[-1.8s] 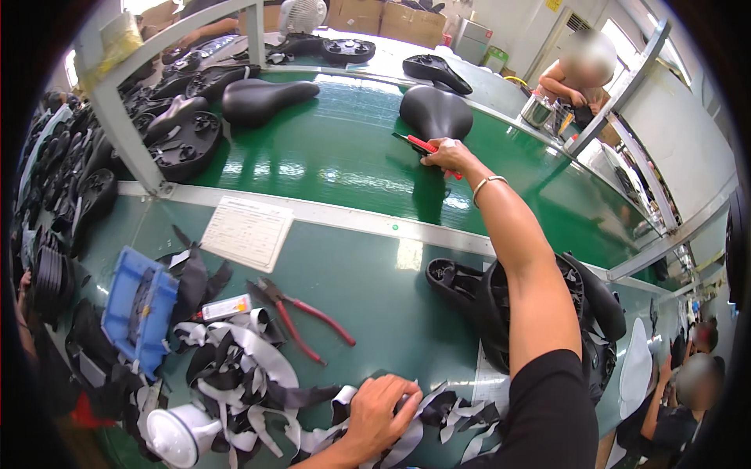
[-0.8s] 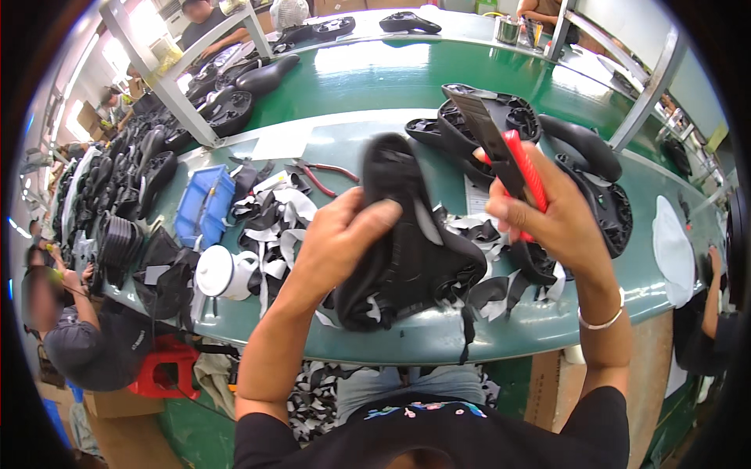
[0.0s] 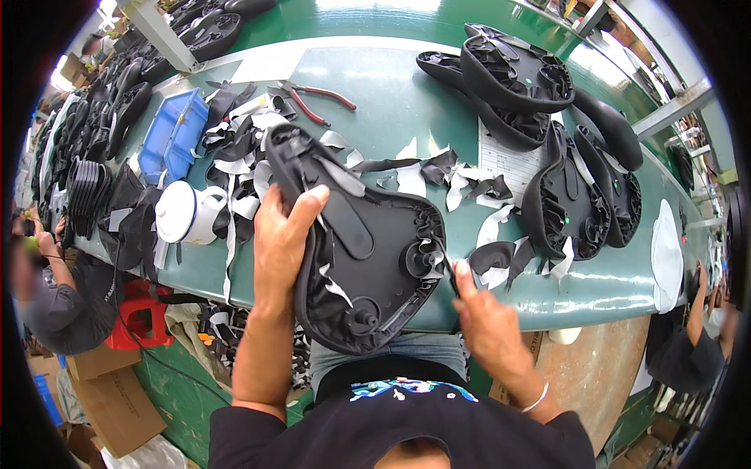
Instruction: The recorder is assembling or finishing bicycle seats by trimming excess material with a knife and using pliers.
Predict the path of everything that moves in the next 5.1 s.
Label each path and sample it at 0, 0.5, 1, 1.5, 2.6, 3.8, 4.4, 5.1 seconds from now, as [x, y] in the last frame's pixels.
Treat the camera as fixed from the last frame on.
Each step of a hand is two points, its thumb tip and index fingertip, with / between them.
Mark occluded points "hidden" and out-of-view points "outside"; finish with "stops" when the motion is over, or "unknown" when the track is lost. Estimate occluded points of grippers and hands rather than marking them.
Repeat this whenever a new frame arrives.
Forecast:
red utility knife: [453, 276] [431, 187] [489, 207] [466, 272] [426, 284] [468, 195] [464, 317] [554, 109]
black bicycle seat: [358, 249] [344, 275] [380, 279] [382, 269] [333, 255] [377, 265] [376, 248] [339, 25]
left hand: [325, 192]/[323, 190] [290, 272]/[268, 246] [430, 231]/[419, 216] [317, 153]/[323, 178] [339, 285]/[311, 245] [394, 189]/[384, 200] [167, 173]/[182, 178] [322, 110]/[337, 127]
right hand: [460, 309]/[458, 266] [432, 219]/[447, 170] [480, 231]/[490, 179] [477, 307]/[477, 267] [431, 319]/[437, 277] [464, 212]/[454, 160] [472, 348]/[473, 306] [540, 104]/[542, 95]

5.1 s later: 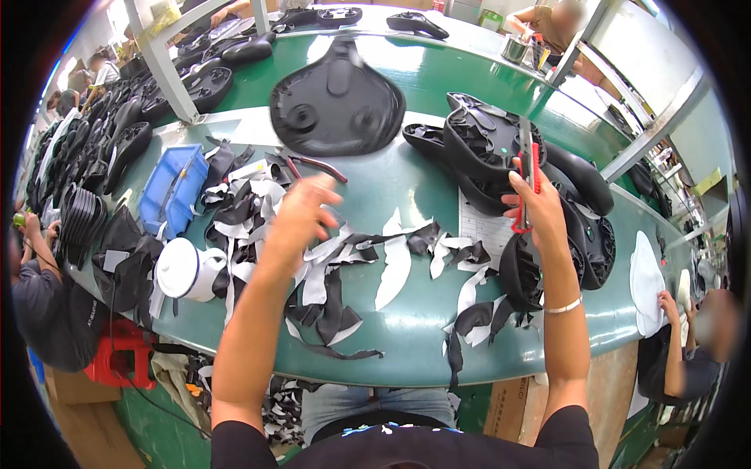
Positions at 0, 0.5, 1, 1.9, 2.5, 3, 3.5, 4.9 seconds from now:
red utility knife: [527, 174] [440, 329] [456, 314] [446, 291] [430, 339] [428, 308] [423, 300] [460, 343]
black bicycle seat: [338, 103] [338, 61] hidden hidden hidden hidden hidden hidden
black bicycle seat with green sticker: [490, 138] [364, 287] [355, 295] [344, 362] [347, 348] [359, 335] [381, 362] [378, 362]
left hand: [318, 184]/[330, 199] [330, 224]/[347, 237] [346, 242]/[347, 233] [377, 318]/[370, 286] [341, 252]/[363, 265] [364, 280]/[348, 278] [310, 296]/[342, 303] [358, 394]/[340, 358]
right hand: [515, 172]/[516, 161] [437, 348]/[436, 311] [462, 334]/[439, 301] [429, 326]/[443, 261] [443, 357]/[433, 321] [439, 330]/[433, 296] [449, 313]/[421, 295] [471, 361]/[460, 326]

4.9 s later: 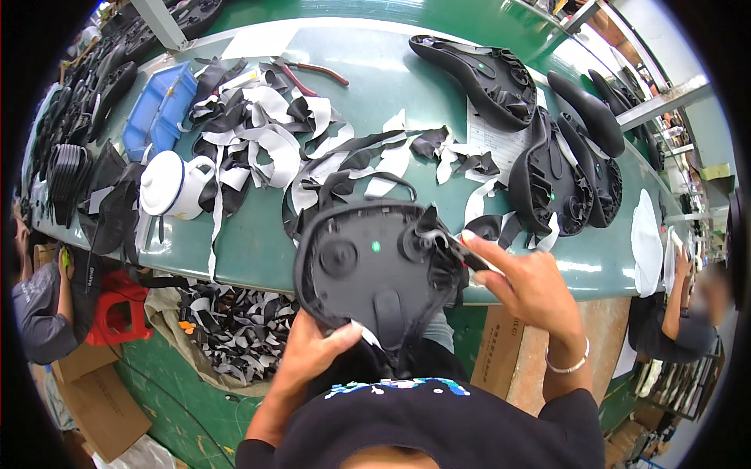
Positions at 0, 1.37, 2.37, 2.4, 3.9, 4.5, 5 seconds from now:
red utility knife: [469, 254] [372, 180] [508, 180] [504, 169] [269, 218] [281, 205] [276, 214]
black bicycle seat with green sticker: [378, 276] [331, 211] outside stops
red-handled pliers: [306, 75] [306, 75] [306, 75] [306, 75] [306, 75] [322, 167] [321, 181]
left hand: [358, 308]/[337, 269] [336, 262]/[355, 249] [294, 108]/[292, 108] [306, 112]/[294, 103] [288, 219]/[293, 206] [279, 214]/[300, 215] [276, 221]/[296, 222]
right hand: [480, 276]/[470, 235] [350, 246]/[347, 191] [474, 204]/[486, 180] [468, 188]/[482, 171] [275, 100]/[280, 64] [334, 194]/[342, 175] [341, 211]/[349, 194]

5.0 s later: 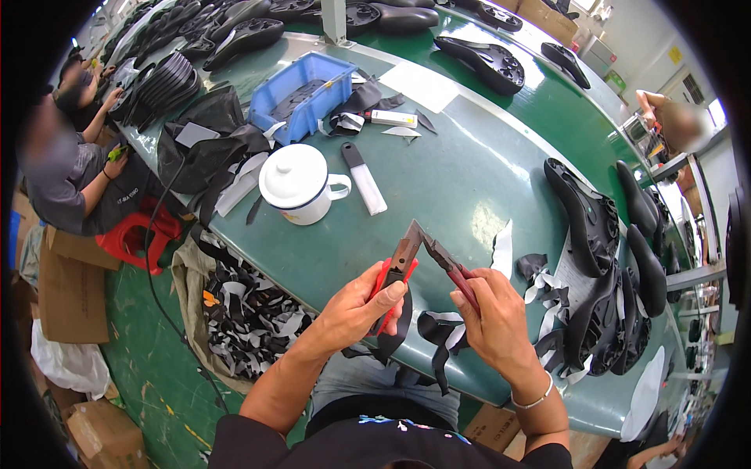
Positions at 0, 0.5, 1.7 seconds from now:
red utility knife: [397, 272] [392, 273] [473, 211]
red-handled pliers: [449, 264] [446, 267] [495, 161]
left hand: [401, 282]/[407, 286] [397, 280]/[401, 289] [465, 196]/[478, 188]
right hand: [453, 297]/[465, 285] [448, 300]/[461, 290] [489, 211]/[481, 195]

